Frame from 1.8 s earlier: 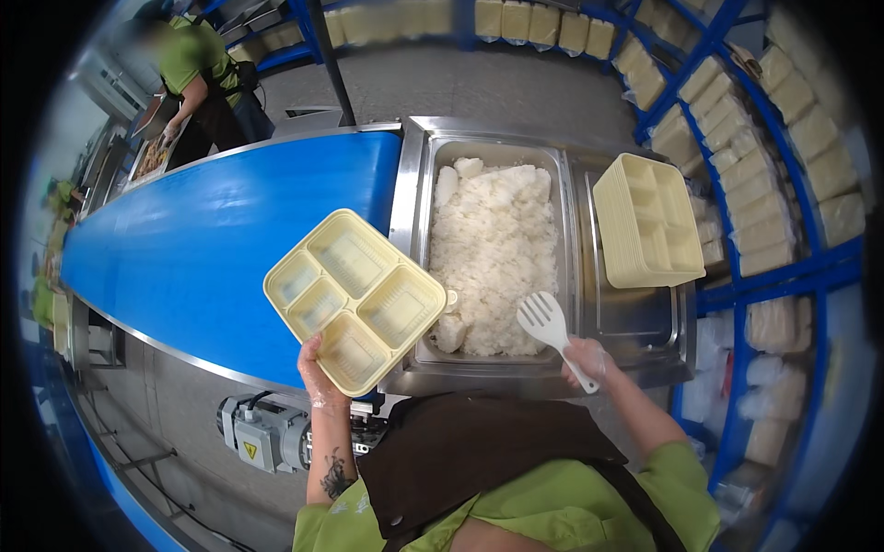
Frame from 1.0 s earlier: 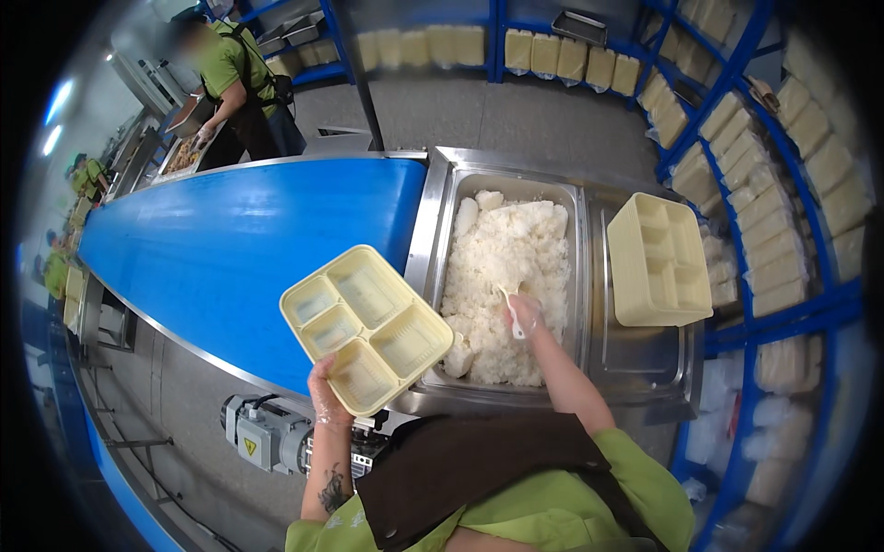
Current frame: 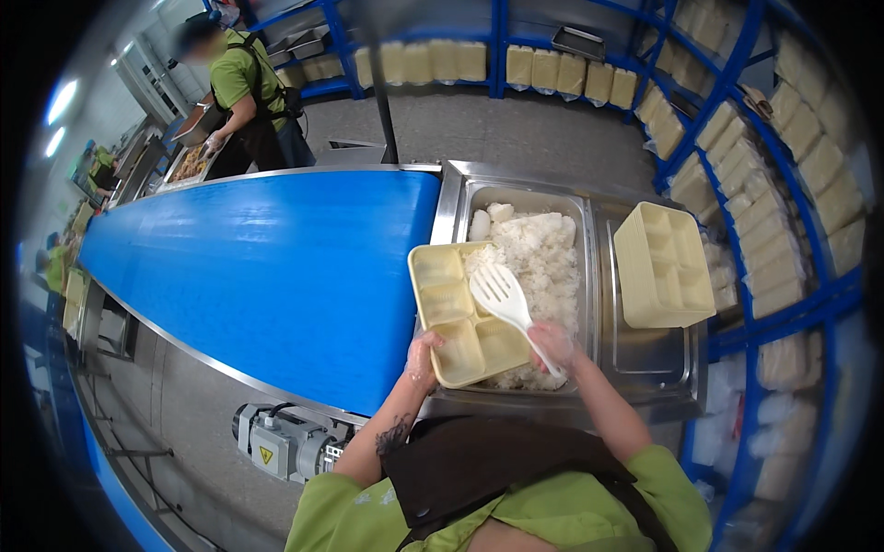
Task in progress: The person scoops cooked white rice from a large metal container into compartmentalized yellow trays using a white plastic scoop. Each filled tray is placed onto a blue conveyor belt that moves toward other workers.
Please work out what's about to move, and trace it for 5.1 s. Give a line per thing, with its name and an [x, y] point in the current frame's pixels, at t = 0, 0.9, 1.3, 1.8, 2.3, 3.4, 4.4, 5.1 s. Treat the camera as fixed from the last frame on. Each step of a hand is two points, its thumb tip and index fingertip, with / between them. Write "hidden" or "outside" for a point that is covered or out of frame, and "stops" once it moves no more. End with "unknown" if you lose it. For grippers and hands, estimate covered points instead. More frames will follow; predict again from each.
white plastic rice scoop: [511, 309] [540, 320] [544, 310] [513, 298] [546, 312] [544, 359] [549, 382] [532, 333]
yellow compartment tray: [468, 312] [431, 329] [454, 317] [460, 314] [359, 301] [282, 217] stops
yellow compartment tray: [675, 261] [675, 261] [675, 261] [675, 261] [675, 261] [675, 261] [677, 216] [388, 275]
left hand: [439, 343]/[451, 320] [392, 368]/[407, 349] [417, 348]/[432, 329] [435, 343]/[449, 318] [343, 328]/[356, 312] [484, 270]/[495, 251] [612, 184]/[619, 189] [342, 316]/[354, 294]
right hand: [530, 330]/[522, 336] [539, 328]/[535, 334] [547, 328]/[539, 328] [525, 319]/[515, 319] [556, 326]/[551, 335] [548, 379]/[541, 380] [557, 395]/[551, 399] [535, 346]/[531, 347]

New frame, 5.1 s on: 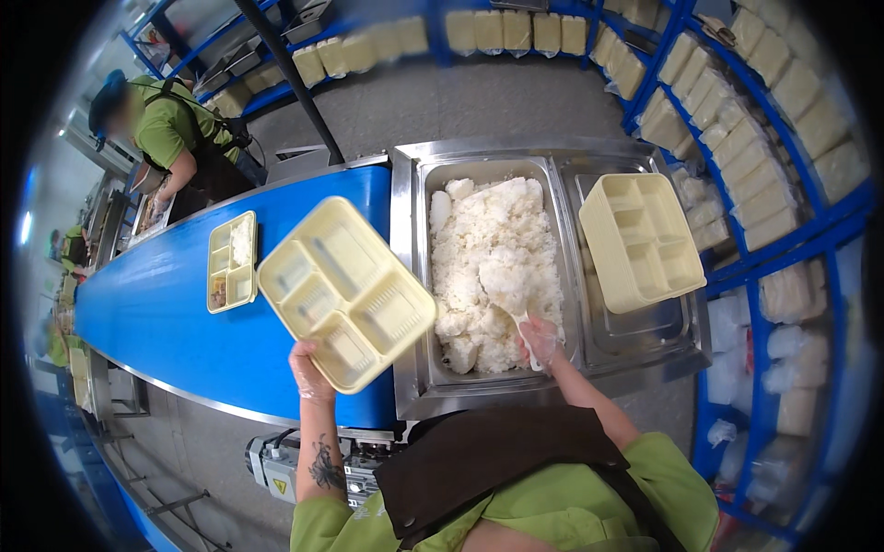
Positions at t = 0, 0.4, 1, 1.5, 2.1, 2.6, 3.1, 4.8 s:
white plastic rice scoop: [515, 312] [524, 263] [507, 294] [538, 316] [530, 280] [538, 295] [543, 313] [492, 251]
yellow compartment tray: [347, 293] [471, 289] [454, 310] [375, 309] [319, 278] [303, 224] [233, 244] [233, 244]
yellow compartment tray: [652, 235] [652, 235] [652, 235] [652, 235] [652, 235] [652, 235] [652, 235] [457, 281]
left hand: [314, 342]/[323, 314] [462, 316]/[450, 275] [434, 336]/[434, 297] [345, 342]/[354, 324] [348, 342]/[338, 330] [334, 267]/[322, 247] [612, 297]/[639, 270] [446, 313]/[430, 278]
right hand: [521, 325]/[517, 327] [534, 287]/[534, 261] [526, 314]/[517, 315] [552, 336]/[543, 334] [526, 295]/[525, 280] [555, 327]/[548, 299] [550, 359]/[549, 361] [519, 283]/[516, 256]

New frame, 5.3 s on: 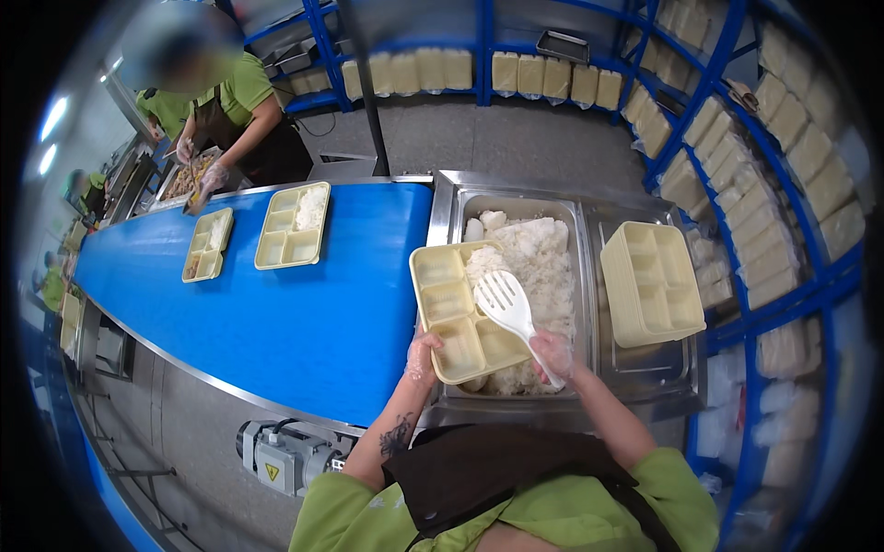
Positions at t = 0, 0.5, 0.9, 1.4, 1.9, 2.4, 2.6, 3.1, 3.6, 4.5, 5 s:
white plastic rice scoop: [515, 316] [548, 316] [520, 383] [491, 338] [529, 292] [527, 310] [509, 351] [508, 348] [527, 319] [530, 353] [511, 316]
yellow compartment tray: [470, 310] [404, 327] [356, 326] [362, 289] [373, 215] [373, 207] stops
yellow compartment tray: [662, 279] [662, 279] [662, 279] [662, 279] [662, 279] [662, 279] [662, 279] [662, 279] [663, 279] [392, 281] [408, 326]
left hand: [441, 345]/[446, 309] [365, 363]/[377, 345] [344, 385]/[331, 365] [370, 356]/[360, 349] [377, 273]/[361, 254] [398, 310]/[387, 281] [418, 312]/[412, 287] [624, 346]/[646, 322] [635, 343]/[643, 333] [362, 343]/[364, 314] [374, 357]/[385, 336]
right hand: [535, 337]/[525, 334] [563, 340]/[553, 340] [532, 394]/[526, 398] [496, 339]/[494, 345] [540, 324]/[544, 306] [535, 337]/[532, 318] [525, 365]/[525, 345] [516, 356]/[532, 349] [535, 338]/[537, 322] [534, 363]/[530, 369] [512, 318]/[510, 323]

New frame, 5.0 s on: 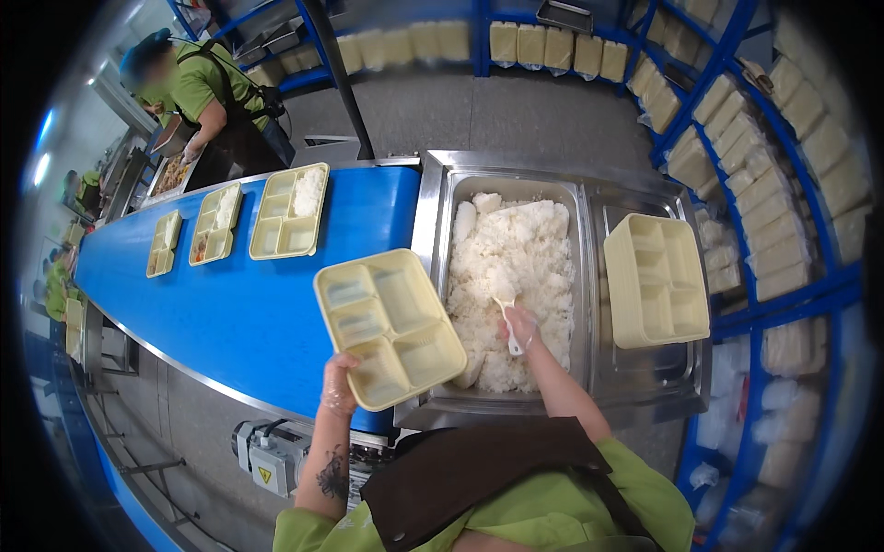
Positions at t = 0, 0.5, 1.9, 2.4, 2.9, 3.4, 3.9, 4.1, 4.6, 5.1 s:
white plastic rice scoop: [506, 306] [511, 278] [540, 300] [538, 293] [551, 302] [521, 314] [503, 287] [509, 291] [539, 320] [537, 382]
yellow compartment tray: [389, 328] [482, 299] [457, 321] [466, 321] [426, 334] [407, 332] [446, 329] [436, 333] [345, 299] [324, 267]
left hand: [357, 360]/[370, 336] [473, 325]/[460, 291] [433, 348]/[430, 302] [435, 344]/[445, 309] [396, 356]/[416, 332] [376, 360]/[392, 334] [423, 353]/[426, 310] [420, 355]/[426, 313] [330, 319]/[332, 304] [352, 324]/[344, 315]
right hand: [506, 309]/[505, 314] [525, 315]/[527, 286] [540, 326]/[540, 309] [543, 319]/[536, 316] [558, 320]/[557, 314] [524, 326]/[518, 334] [520, 320]/[523, 293] [518, 320]/[514, 304] [547, 340]/[539, 339] [546, 394]/[540, 395]

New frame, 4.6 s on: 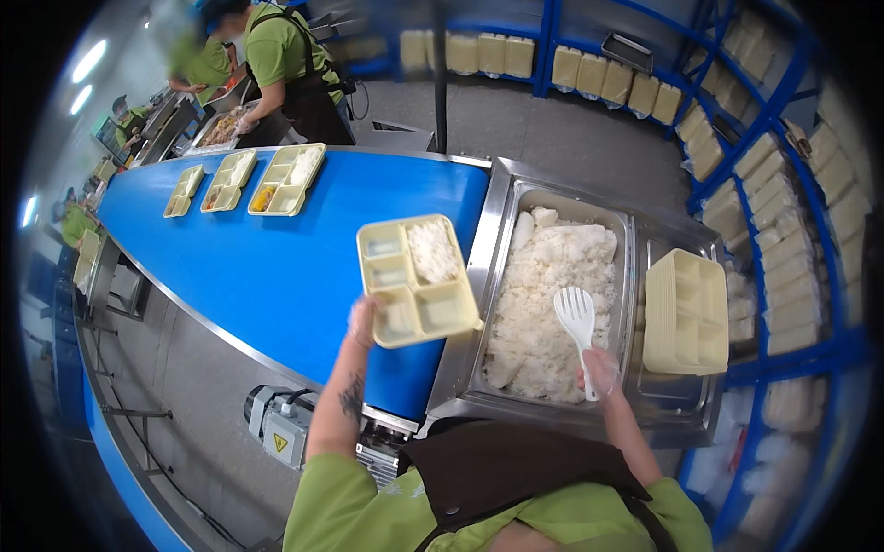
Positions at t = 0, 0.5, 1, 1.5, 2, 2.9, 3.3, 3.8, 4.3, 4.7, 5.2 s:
white plastic rice scoop: [580, 333] [566, 392] [536, 338] [563, 302] [545, 342] [565, 371] [542, 321] [570, 303] [566, 298] [574, 300] [591, 363]
yellow compartment tray: [417, 279] [402, 245] [338, 178] stops
yellow compartment tray: [696, 310] [696, 310] [696, 310] [696, 310] [690, 314] [413, 281] [421, 315] [524, 304] [527, 313] [520, 318] [400, 290]
left hand: [381, 299]/[383, 286] [402, 308]/[396, 299] [504, 286]/[515, 256] [673, 360]/[690, 340] [664, 374]/[660, 367] [389, 336]/[396, 312] [381, 349]/[395, 325] [508, 326]/[501, 292] [501, 337]/[505, 300] [483, 345]/[493, 312] [364, 309]/[374, 299]
right hand: [585, 352]/[577, 350] [573, 404]/[567, 404] [534, 338]/[532, 347] [564, 330]/[571, 313] [551, 363]/[554, 343] [571, 384]/[565, 389] [541, 316]/[539, 321] [569, 317]/[569, 302] [576, 323]/[568, 315] [581, 325]/[570, 329] [593, 373]/[587, 369]

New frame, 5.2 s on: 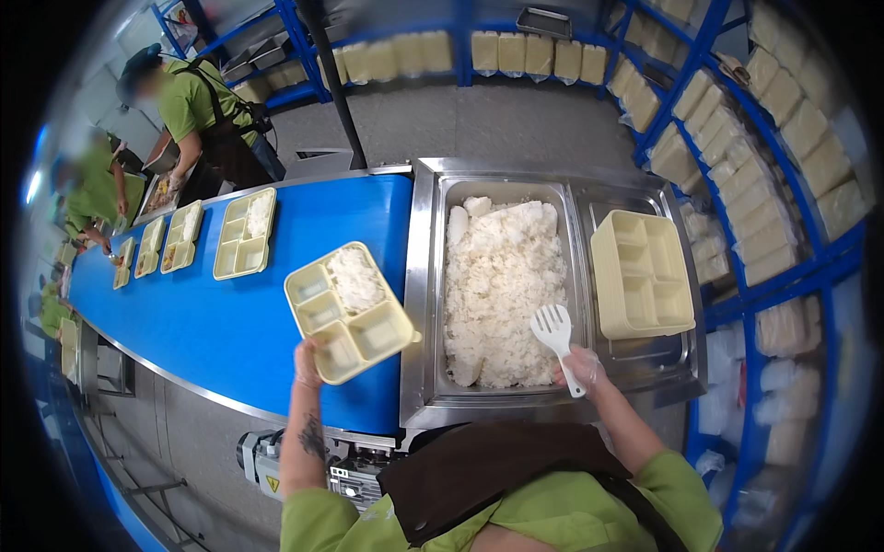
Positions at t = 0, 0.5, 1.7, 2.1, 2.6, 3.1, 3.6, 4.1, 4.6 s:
white plastic rice scoop: [557, 342] [534, 278] [527, 331] [504, 318] [537, 332] [534, 309] [538, 281] [514, 296] [559, 362]
yellow compartment tray: [349, 312] [327, 299] [292, 224] stops
yellow compartment tray: [651, 272] [651, 272] [652, 270] [652, 271] [556, 237] [436, 314] [473, 306] [469, 310] [352, 335]
left hand: [317, 339]/[325, 326] [357, 359]/[349, 345] [623, 337]/[631, 324] [632, 337]/[633, 329] [490, 306]/[494, 264] [417, 349]/[405, 310] [447, 339]/[444, 302] [436, 348]/[437, 309] [323, 369]/[327, 352]
right hand: [560, 352]/[554, 349] [530, 298]/[534, 282] [533, 342]/[529, 343] [505, 318]/[505, 323] [537, 322]/[532, 326] [535, 313]/[531, 315] [543, 303]/[537, 298] [533, 320]/[524, 321] [570, 371]/[562, 372]

